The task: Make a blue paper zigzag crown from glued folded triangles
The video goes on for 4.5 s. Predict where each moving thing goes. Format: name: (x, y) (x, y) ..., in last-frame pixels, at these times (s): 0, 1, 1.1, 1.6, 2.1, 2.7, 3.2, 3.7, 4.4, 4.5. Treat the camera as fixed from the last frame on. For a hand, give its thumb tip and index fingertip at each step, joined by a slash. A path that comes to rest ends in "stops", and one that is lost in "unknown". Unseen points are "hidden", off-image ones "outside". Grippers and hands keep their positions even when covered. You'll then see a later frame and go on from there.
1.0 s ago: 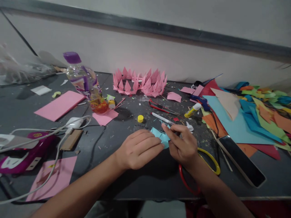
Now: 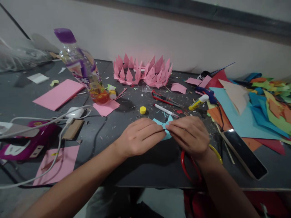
light blue zigzag paper crown: (165, 126) (167, 127) (167, 127) (168, 126) (159, 123) (159, 118) (156, 121) (150, 114) (161, 132) (162, 135)
left hand: (160, 135)/(165, 136) (160, 134)/(164, 133) (160, 134)/(164, 134) (160, 135)/(165, 134) (149, 113)/(149, 114) (141, 105)/(137, 105) (147, 111)/(143, 110) (145, 103)/(137, 104) (149, 112)/(143, 114) (150, 115)/(144, 115)
right hand: (170, 129)/(165, 129) (173, 133)/(167, 134) (173, 133)/(168, 134) (174, 134)/(167, 135) (197, 131)/(191, 116) (179, 131)/(173, 129) (167, 134)/(163, 136) (200, 120)/(188, 109) (186, 134)/(176, 134) (186, 136)/(178, 138)

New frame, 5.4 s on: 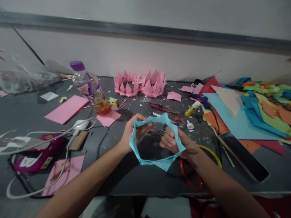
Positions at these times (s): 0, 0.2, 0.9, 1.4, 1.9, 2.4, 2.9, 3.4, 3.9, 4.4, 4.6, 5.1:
light blue zigzag paper crown: (157, 142) (160, 141) (160, 149) (160, 142) (161, 142) (158, 144) (147, 125) (147, 124) (152, 121) (153, 121) (150, 122) (150, 123)
left hand: (154, 124)/(145, 124) (152, 124)/(145, 125) (146, 131)/(144, 129) (149, 130)/(146, 129) (151, 130)/(148, 131) (150, 131)/(147, 130) (144, 118)/(136, 121) (144, 117)/(134, 120) (145, 119)/(136, 122) (146, 120)/(137, 122) (145, 118)/(136, 121) (143, 118)/(134, 122)
right hand: (176, 134)/(173, 139) (178, 131)/(178, 137) (181, 128)/(180, 140) (183, 125)/(176, 124) (179, 120)/(174, 119) (181, 123)/(178, 121) (175, 117)/(166, 115) (175, 127)/(173, 125) (175, 120)/(179, 113) (177, 118)/(177, 118) (177, 119)/(176, 119) (177, 119)/(174, 118)

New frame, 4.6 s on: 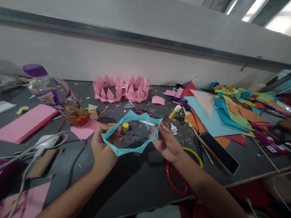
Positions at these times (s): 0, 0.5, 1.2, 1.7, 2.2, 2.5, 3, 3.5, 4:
light blue zigzag paper crown: (132, 133) (132, 133) (135, 127) (144, 130) (137, 129) (133, 128) (133, 131) (135, 138) (139, 133)
left hand: (125, 129)/(115, 133) (124, 129)/(113, 133) (128, 131)/(119, 130) (138, 143)/(138, 136) (142, 145)/(142, 146) (142, 145)/(142, 146) (139, 144)/(143, 147) (142, 147)/(144, 138) (140, 143)/(136, 149)
right hand: (158, 127)/(158, 126) (159, 127)/(157, 124) (159, 130)/(164, 128) (151, 140)/(151, 137) (146, 143)/(142, 139) (147, 142)/(141, 142) (148, 143)/(142, 145) (150, 139)/(146, 141) (150, 138)/(149, 134)

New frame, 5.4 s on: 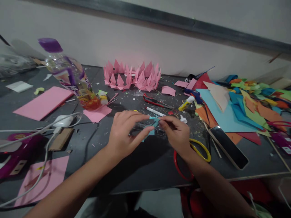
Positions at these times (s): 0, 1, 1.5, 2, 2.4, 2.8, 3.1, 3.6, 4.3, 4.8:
light blue zigzag paper crown: (152, 124) (149, 118) (144, 116) (134, 114) (138, 126) (105, 126) (104, 127) (103, 129) (141, 119) (141, 119)
left hand: (151, 126)/(148, 120) (151, 128)/(147, 132) (152, 128)/(152, 130) (149, 127)/(152, 130) (152, 127)/(151, 121) (150, 126)/(150, 128) (151, 127)/(149, 130) (149, 127)/(152, 133) (148, 125)/(144, 122) (149, 127)/(142, 123)
right hand: (159, 122)/(157, 121) (156, 127)/(153, 124) (157, 126)/(151, 123) (157, 127)/(151, 124) (157, 127)/(152, 128) (155, 127)/(150, 128) (155, 128)/(149, 129) (154, 132)/(151, 135) (159, 121)/(156, 122) (159, 120)/(157, 120)

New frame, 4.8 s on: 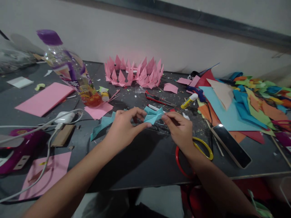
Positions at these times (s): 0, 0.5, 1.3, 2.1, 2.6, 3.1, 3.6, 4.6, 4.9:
light blue zigzag paper crown: (143, 116) (125, 112) (109, 120) (124, 98) (127, 98) (155, 113) (173, 106) (185, 135) (186, 141)
left hand: (151, 125)/(144, 120) (153, 124)/(150, 128) (151, 125)/(156, 127) (146, 111)/(145, 109) (128, 99)/(125, 105) (149, 111)/(148, 117) (145, 109)/(141, 113) (146, 116)/(143, 122) (149, 120)/(142, 126)
right hand: (162, 117)/(160, 117) (158, 124)/(153, 120) (157, 125)/(151, 129) (180, 105)/(179, 107) (190, 101)/(184, 105) (153, 123)/(153, 127) (174, 110)/(169, 115) (159, 121)/(157, 121) (159, 121)/(159, 115)

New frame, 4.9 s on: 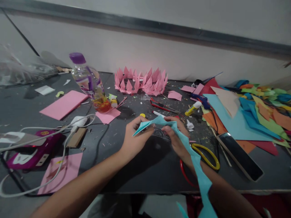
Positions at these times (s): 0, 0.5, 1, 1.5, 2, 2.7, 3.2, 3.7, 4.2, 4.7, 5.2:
light blue zigzag paper crown: (189, 147) (187, 149) (204, 145) (202, 149) (213, 140) (213, 140) (207, 143) (189, 150) (181, 146) (174, 141) (171, 145)
left hand: (155, 125)/(148, 131) (157, 134)/(158, 133) (161, 127)/(158, 124) (159, 127)/(157, 127) (159, 126)/(159, 125) (160, 127)/(158, 123) (155, 125)/(152, 119) (164, 144)/(165, 141) (160, 129)/(160, 131) (160, 130)/(158, 129) (161, 133)/(159, 128)
right hand: (164, 127)/(163, 121) (161, 130)/(160, 126) (163, 128)/(162, 130) (157, 136)/(156, 130) (158, 132)/(157, 129) (156, 133)/(156, 132) (165, 128)/(161, 124) (169, 123)/(169, 120) (161, 135)/(160, 127) (160, 131)/(163, 130) (158, 131)/(164, 123)

